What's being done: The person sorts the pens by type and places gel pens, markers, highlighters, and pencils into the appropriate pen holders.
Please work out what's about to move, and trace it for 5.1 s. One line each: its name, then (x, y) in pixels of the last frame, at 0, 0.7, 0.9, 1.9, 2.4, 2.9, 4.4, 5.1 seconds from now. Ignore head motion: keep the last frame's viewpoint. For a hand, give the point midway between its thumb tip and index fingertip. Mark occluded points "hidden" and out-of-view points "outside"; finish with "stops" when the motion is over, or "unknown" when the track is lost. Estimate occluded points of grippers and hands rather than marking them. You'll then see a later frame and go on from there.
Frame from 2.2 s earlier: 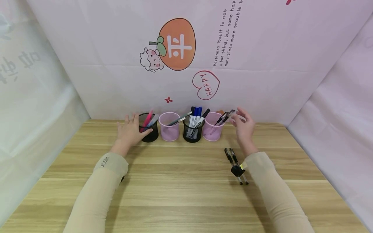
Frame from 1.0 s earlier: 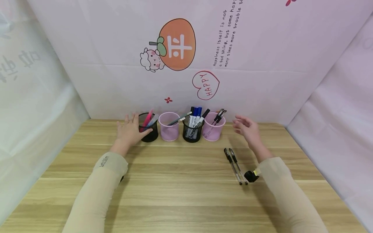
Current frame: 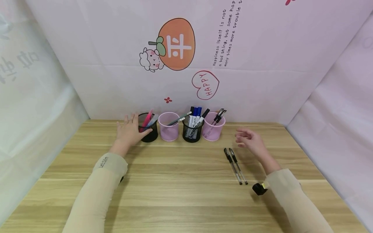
black-capped clear gel pen: (238, 166) (238, 166) (238, 166) (238, 165) (238, 165) (240, 163) (238, 140) (235, 122)
right hand: (240, 133) (238, 142) (238, 144) (237, 154) (236, 153) (238, 151) (240, 126) (244, 109)

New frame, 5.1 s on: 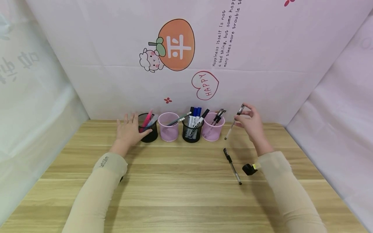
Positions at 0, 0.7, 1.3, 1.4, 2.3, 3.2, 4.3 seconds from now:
black-capped clear gel pen: (234, 122) (234, 114) (230, 117) (230, 117) (218, 121) hidden hidden
right hand: (243, 109) (246, 106) (244, 108) (243, 109) (235, 116) (234, 128) (232, 144)

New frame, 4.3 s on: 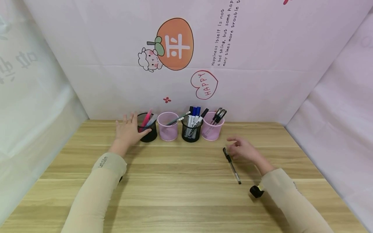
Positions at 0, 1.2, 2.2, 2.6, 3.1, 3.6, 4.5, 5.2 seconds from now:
black-capped clear gel pen: (232, 166) (232, 166) (233, 164) (235, 159) (235, 151) (234, 141) (233, 119) (237, 113)
right hand: (231, 144) (229, 153) (230, 150) (231, 146) (233, 137) (235, 126) (244, 108) (251, 105)

